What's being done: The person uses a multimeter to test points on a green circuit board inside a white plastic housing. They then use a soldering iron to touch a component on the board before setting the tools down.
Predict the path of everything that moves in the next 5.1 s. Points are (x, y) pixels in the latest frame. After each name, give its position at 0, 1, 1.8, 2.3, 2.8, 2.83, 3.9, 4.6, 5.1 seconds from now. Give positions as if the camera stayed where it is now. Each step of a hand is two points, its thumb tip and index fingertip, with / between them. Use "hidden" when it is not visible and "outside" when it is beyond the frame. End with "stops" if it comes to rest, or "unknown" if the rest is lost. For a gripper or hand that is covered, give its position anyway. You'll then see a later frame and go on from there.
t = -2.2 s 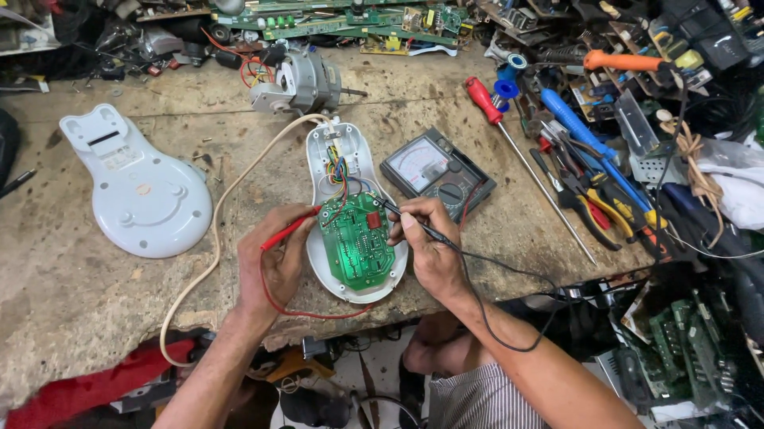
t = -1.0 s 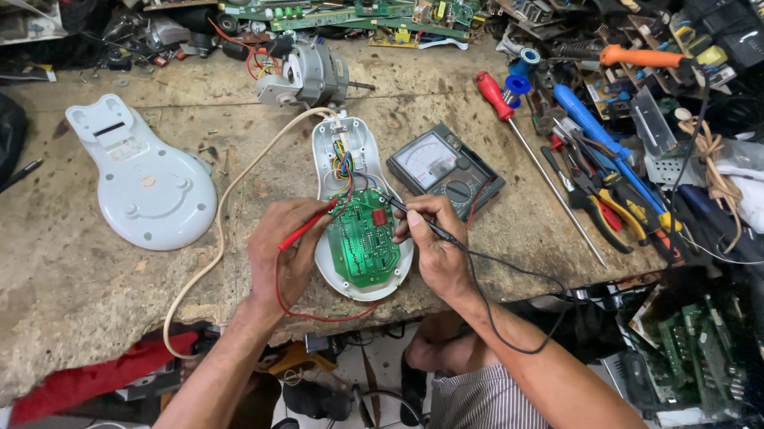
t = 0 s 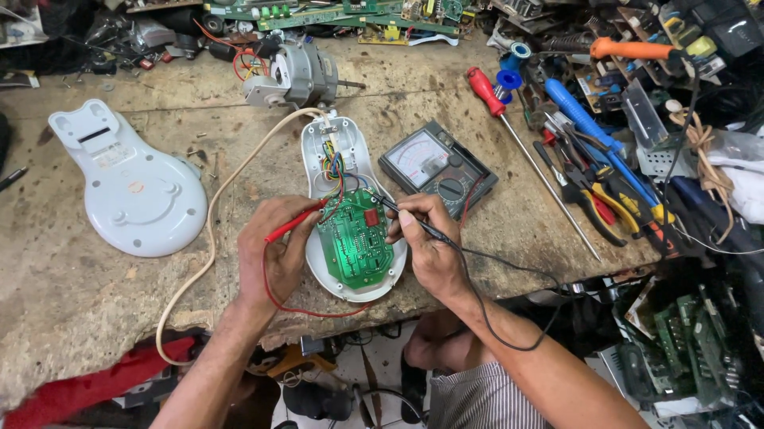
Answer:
red multimeter probe: (292, 224) (293, 223) (294, 223) (293, 223) (264, 238) (264, 240) (275, 263) (280, 253) (278, 254)
left hand: (320, 213)/(323, 203) (319, 211)/(322, 203) (321, 212)/(323, 202) (321, 212)/(322, 203) (288, 221)/(291, 211) (288, 223)/(291, 213) (300, 251)/(301, 237) (305, 243)/(307, 232) (303, 243)/(307, 232)

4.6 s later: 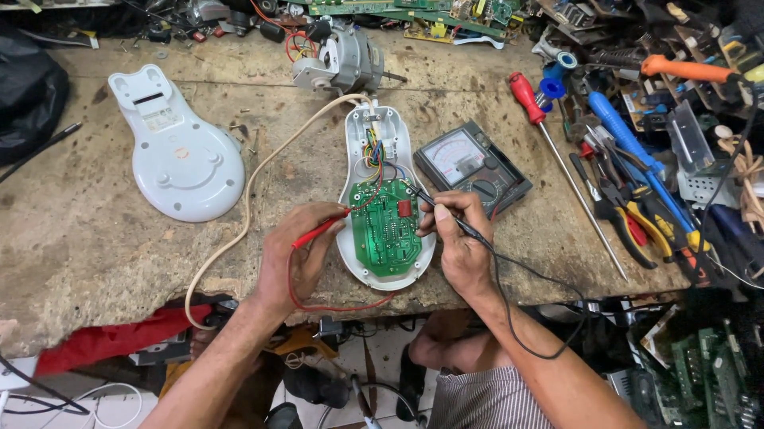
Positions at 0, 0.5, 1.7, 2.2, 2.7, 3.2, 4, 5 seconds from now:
red multimeter probe: (319, 230) (318, 231) (321, 228) (337, 209) stops
left hand: (344, 223)/(347, 213) (342, 223)/(347, 213) (346, 219)/(351, 210) (361, 200)/(364, 189) stops

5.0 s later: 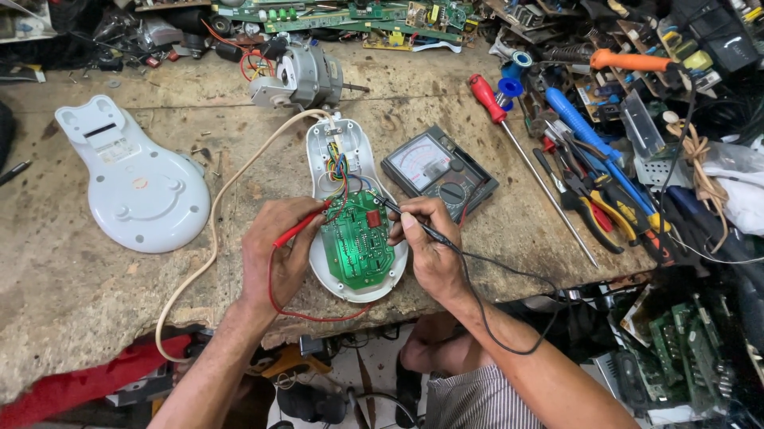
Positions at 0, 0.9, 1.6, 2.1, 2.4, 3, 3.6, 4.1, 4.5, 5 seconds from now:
red multimeter probe: (301, 226) (290, 235) (291, 235) (282, 252) (282, 250) (310, 228) (312, 227) (314, 226) (291, 225) (286, 243)
left hand: (326, 215)/(329, 205) (316, 220)/(317, 212) (315, 222)/(317, 212) (311, 241)/(312, 234) (309, 238)/(312, 233) (336, 217)/(337, 208) (336, 216)/(339, 207) (338, 216)/(341, 208) (311, 213)/(316, 201) (312, 241)/(306, 213)

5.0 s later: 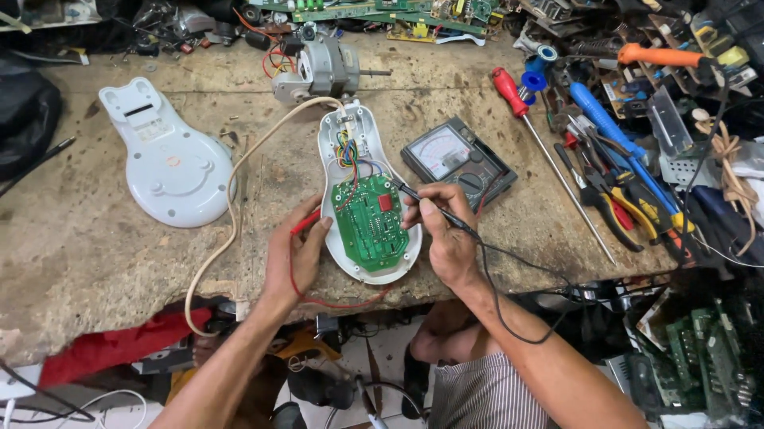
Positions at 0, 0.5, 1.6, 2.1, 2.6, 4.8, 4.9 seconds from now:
red multimeter probe: (306, 223) (294, 225) (342, 220) (347, 223) (286, 235) (284, 278) (287, 276)
black multimeter probe: (433, 207) (435, 200) (432, 227) (436, 228) (440, 226) hidden hidden
white plastic housing with green circuit board: (365, 204) (353, 203) (357, 205) (360, 206) (353, 205) (333, 193) (333, 193)
left hand: (330, 222)/(326, 195) (320, 221)/(316, 194) (365, 210)/(364, 187) (367, 212)/(366, 193) (315, 220)/(297, 214) (268, 283)/(293, 247) (271, 275)/(293, 244)
right hand: (426, 203)/(420, 197) (431, 198)/(417, 181) (402, 219)/(406, 204) (402, 222)/(408, 208) (406, 224)/(414, 209) outside/(466, 424) (552, 311)/(519, 281)

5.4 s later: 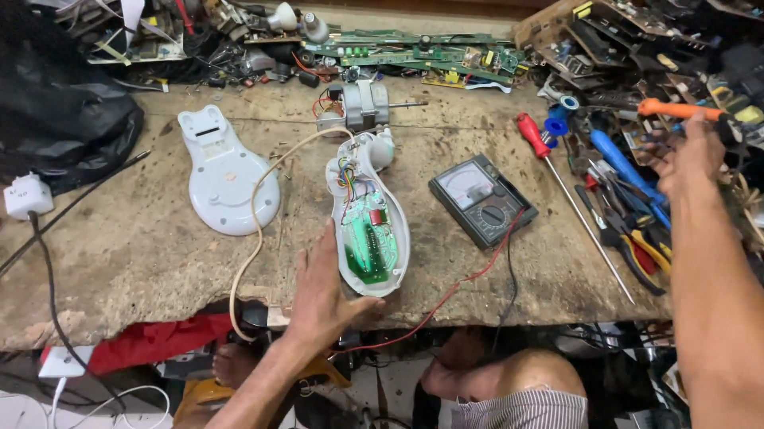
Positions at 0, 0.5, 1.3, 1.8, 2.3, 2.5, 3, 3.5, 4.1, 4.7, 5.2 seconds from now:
white plastic housing with green circuit board: (366, 219) (387, 221) (391, 224) (396, 225) stops
orange-handled soldering iron: (653, 107) (763, 120) (457, 288) (462, 283) (478, 276) (473, 277) (474, 274) stops
left hand: (388, 309)/(331, 224) (422, 310)/(357, 227) (398, 228)/(388, 210) (407, 233)/(398, 214) stops
right hand: (700, 112)/(680, 121) (743, 145)/(750, 134) (473, 310)/(481, 302) (481, 305)/(489, 299) (496, 296)/(502, 289) (493, 294)/(498, 288) stops

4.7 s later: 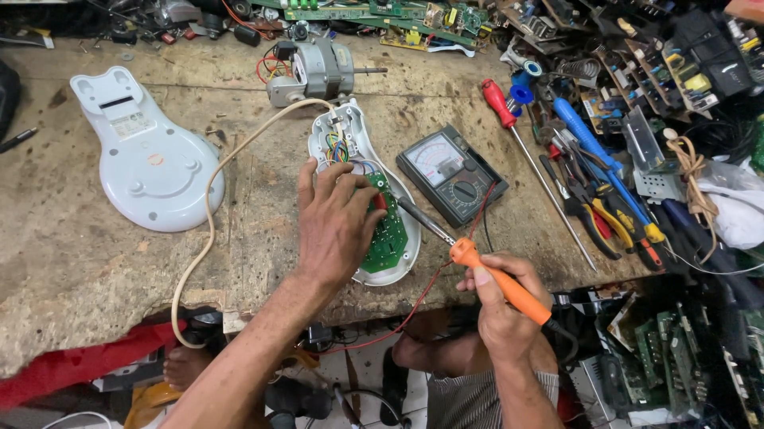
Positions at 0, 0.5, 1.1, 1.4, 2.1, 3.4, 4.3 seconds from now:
orange-handled soldering iron: (467, 254) (466, 252) (481, 255) (562, 234) (654, 61) (645, 80) (645, 80)
gray analog multimeter: (451, 175) (451, 175) (451, 175) (451, 175) (451, 175) (460, 184) (455, 195)
left hand: (386, 212)/(374, 191) (387, 212)/(374, 190) (385, 211)/(373, 198) (387, 211)/(373, 196) (384, 209)/(371, 188) (462, 182)/(459, 192) (453, 189)/(451, 192)
right hand: (479, 270)/(485, 262) (480, 269)/(484, 261) (498, 276)/(501, 265) (588, 250)/(594, 240) (667, 45)/(657, 66) (394, 395)/(386, 400) (382, 384)/(370, 351)

